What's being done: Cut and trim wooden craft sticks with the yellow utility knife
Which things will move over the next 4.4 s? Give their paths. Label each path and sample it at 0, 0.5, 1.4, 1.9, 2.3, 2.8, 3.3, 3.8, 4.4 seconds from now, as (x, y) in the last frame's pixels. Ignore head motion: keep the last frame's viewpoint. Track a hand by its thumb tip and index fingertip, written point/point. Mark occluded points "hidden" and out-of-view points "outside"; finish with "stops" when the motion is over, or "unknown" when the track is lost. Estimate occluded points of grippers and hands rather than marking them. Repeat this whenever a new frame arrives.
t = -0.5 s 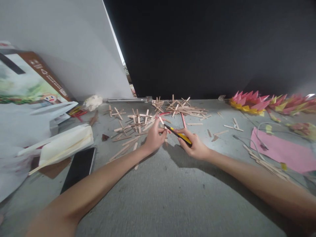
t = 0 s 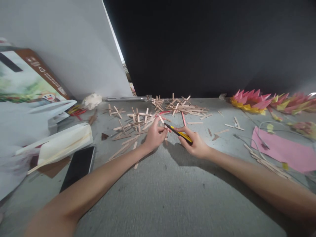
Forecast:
left hand: (169, 128)/(165, 121) (167, 129)/(167, 121) (169, 128)/(164, 113) (167, 128)/(165, 113) (165, 128)/(166, 114) (162, 129)/(168, 119) (166, 128)/(169, 116) stops
right hand: (179, 138)/(173, 132) (179, 137)/(174, 133) (181, 135)/(176, 130) (180, 134)/(174, 128) (180, 134)/(173, 127) (181, 129)/(173, 125) (181, 127)/(174, 124) (178, 135)/(172, 127) (178, 139)/(173, 131)

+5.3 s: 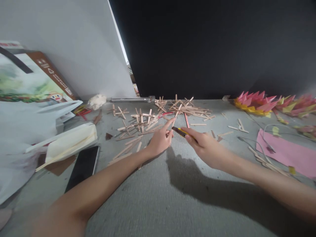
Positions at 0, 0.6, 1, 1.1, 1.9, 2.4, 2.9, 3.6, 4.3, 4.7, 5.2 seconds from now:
yellow and black utility knife: (184, 134) (216, 111) (219, 117) (215, 123) (201, 133) (199, 137) (198, 136) (199, 141) (201, 146) (199, 147) (199, 148)
wooden craft stick: (173, 125) (177, 127) (181, 142) (185, 144) (186, 147) (186, 145) (185, 146) (186, 146) (189, 152) stops
left hand: (172, 132)/(175, 119) (177, 133)/(176, 132) (182, 144)/(177, 143) (183, 146)/(177, 143) (183, 144)/(181, 146) (182, 143)/(180, 145) (182, 143)/(180, 145) (182, 143)/(180, 145) (183, 147)/(181, 149) (183, 147)/(181, 149) (181, 143)/(180, 144)
right hand: (186, 135)/(179, 131) (215, 112)/(205, 107) (218, 120)/(208, 115) (212, 126)/(204, 124) (199, 131)/(203, 139) (198, 135)/(210, 144) (196, 135)/(210, 143) unknown

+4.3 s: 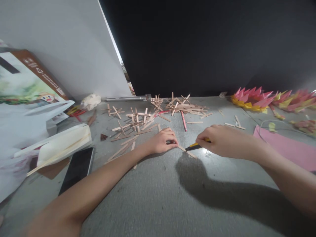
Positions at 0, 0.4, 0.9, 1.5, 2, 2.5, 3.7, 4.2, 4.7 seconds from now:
yellow and black utility knife: (197, 145) (195, 146) (194, 147) (178, 126) (177, 128) (179, 132) stops
wooden craft stick: (186, 151) (187, 152) (186, 151) (164, 119) (163, 120) (165, 123) stops
left hand: (179, 146)/(177, 148) (179, 146)/(177, 148) (178, 142)/(176, 143) (156, 120)/(157, 116) (166, 125)/(163, 116) (168, 128)/(166, 119) (167, 129)/(165, 121) (169, 130)/(167, 121) (170, 131)/(167, 122)
right hand: (203, 142)/(216, 148) (204, 142)/(211, 150) (202, 143)/(209, 152) (184, 125)/(178, 125) (182, 132)/(176, 127) (184, 134)/(176, 130) (182, 132)/(174, 130) (181, 135)/(173, 132) (180, 132)/(172, 131)

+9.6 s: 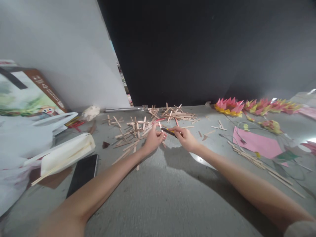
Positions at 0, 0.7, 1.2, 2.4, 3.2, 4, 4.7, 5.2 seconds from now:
left hand: (165, 133)/(161, 128) (167, 134)/(162, 129) (168, 135)/(163, 130) (167, 136)/(163, 131) (167, 135)/(163, 130) (163, 134)/(164, 127) (157, 139)/(167, 126) (161, 128)/(159, 127)
right hand: (174, 132)/(168, 132) (179, 139)/(172, 136) (180, 140)/(172, 137) (179, 141)/(172, 139) (179, 140)/(172, 139) (178, 139)/(171, 137) (180, 136)/(172, 135) (182, 134)/(177, 135)

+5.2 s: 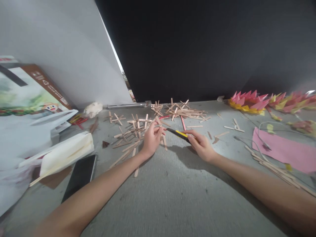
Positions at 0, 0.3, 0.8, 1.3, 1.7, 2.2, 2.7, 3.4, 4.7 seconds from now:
yellow and black utility knife: (180, 134) (180, 135) (181, 134) (183, 129) (184, 135) (184, 134) (183, 133) stops
wooden craft stick: (160, 125) (166, 126) (166, 127) (168, 134) (179, 142) (179, 142) (179, 141) (180, 142) (180, 143)
left hand: (164, 128)/(161, 126) (171, 131)/(165, 129) (171, 131)/(164, 131) (172, 132)/(167, 134) (184, 147)/(180, 147) (184, 146)/(180, 147) stops
right hand: (188, 136)/(182, 136) (188, 136)/(182, 135) (188, 136)/(183, 135) (189, 134)/(183, 134) (180, 142)/(181, 142) (179, 141)/(180, 142) (180, 139)/(180, 142) (179, 142)/(182, 144) (185, 145)/(183, 144)

